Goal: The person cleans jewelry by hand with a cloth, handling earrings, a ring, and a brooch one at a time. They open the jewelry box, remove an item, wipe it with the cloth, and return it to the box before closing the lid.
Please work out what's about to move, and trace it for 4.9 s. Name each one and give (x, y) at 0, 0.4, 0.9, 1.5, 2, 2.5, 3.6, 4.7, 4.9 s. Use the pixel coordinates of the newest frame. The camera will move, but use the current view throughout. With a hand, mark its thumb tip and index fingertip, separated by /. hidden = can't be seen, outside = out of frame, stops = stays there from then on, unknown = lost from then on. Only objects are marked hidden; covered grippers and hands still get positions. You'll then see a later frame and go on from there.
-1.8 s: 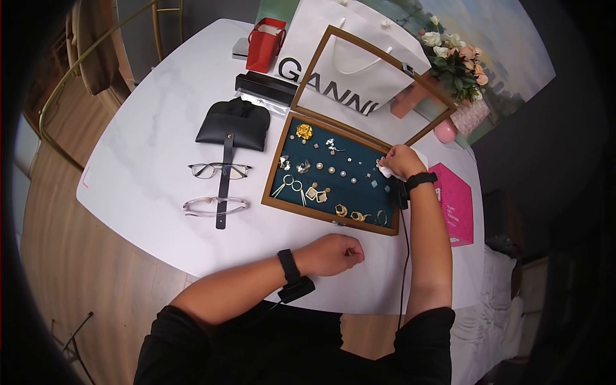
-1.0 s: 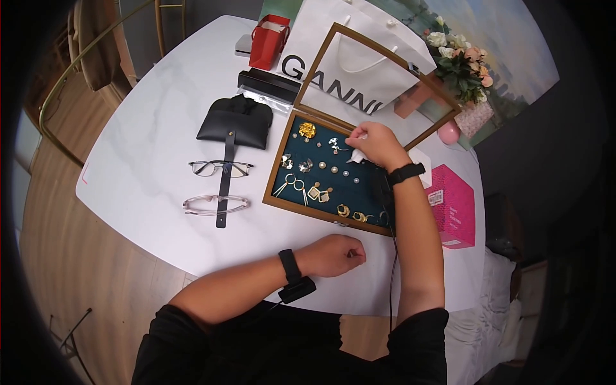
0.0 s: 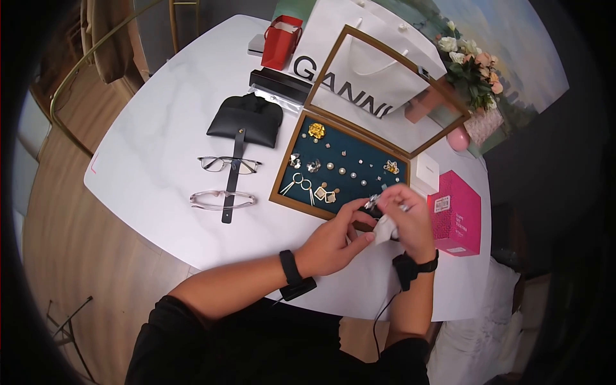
white cleaning cloth: (385, 229) (378, 254) (371, 236) (373, 236) (364, 228) (366, 238) (379, 230) (376, 235) (371, 236)
silver flower brooch with stem: (372, 202) (364, 225) (361, 230) (358, 235) (355, 229) (353, 222) (349, 218) (351, 148) (348, 149)
left hand: (371, 234)/(368, 208) (364, 234)/(364, 234) (364, 243)/(366, 239) (363, 244)/(368, 243) (362, 232)/(367, 240) (353, 217)/(360, 233) (351, 211)/(359, 225) (357, 139)/(340, 134) (340, 135)/(324, 125)
right hand: (380, 201)/(380, 199) (376, 229)/(375, 225) (367, 236)/(367, 227) (371, 231)/(371, 224) (370, 231)/(368, 219) (365, 239)/(360, 230) (378, 234)/(380, 223) (374, 234)/(378, 228) (369, 235)/(372, 229)

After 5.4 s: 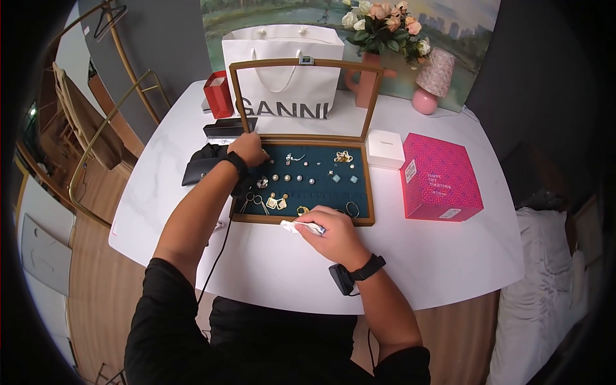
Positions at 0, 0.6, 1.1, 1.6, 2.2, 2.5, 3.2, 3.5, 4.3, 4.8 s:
white cleaning cloth: (307, 223) (305, 222) (281, 222) (276, 215) (275, 226) (287, 223) (306, 250) (306, 251) (304, 265) (304, 265)
gold rose brooch: hidden (274, 160) (291, 218) (297, 229) (293, 215) (273, 202) (270, 149) (267, 155) stops
wood-framed glass jewelry box lid: (306, 100) (306, 100) (306, 100) (306, 100) (306, 100) (306, 100) (306, 100) (307, 97) (315, 141) (302, 177)
left hand: (266, 157)/(256, 148) (279, 163)/(277, 162) (281, 215)/(298, 212) (278, 211)/(302, 223) (284, 214)/(294, 214) (267, 197)/(274, 197) (270, 143)/(263, 139) (270, 112)/(267, 96) (260, 153)/(258, 142) (272, 220)/(278, 201)

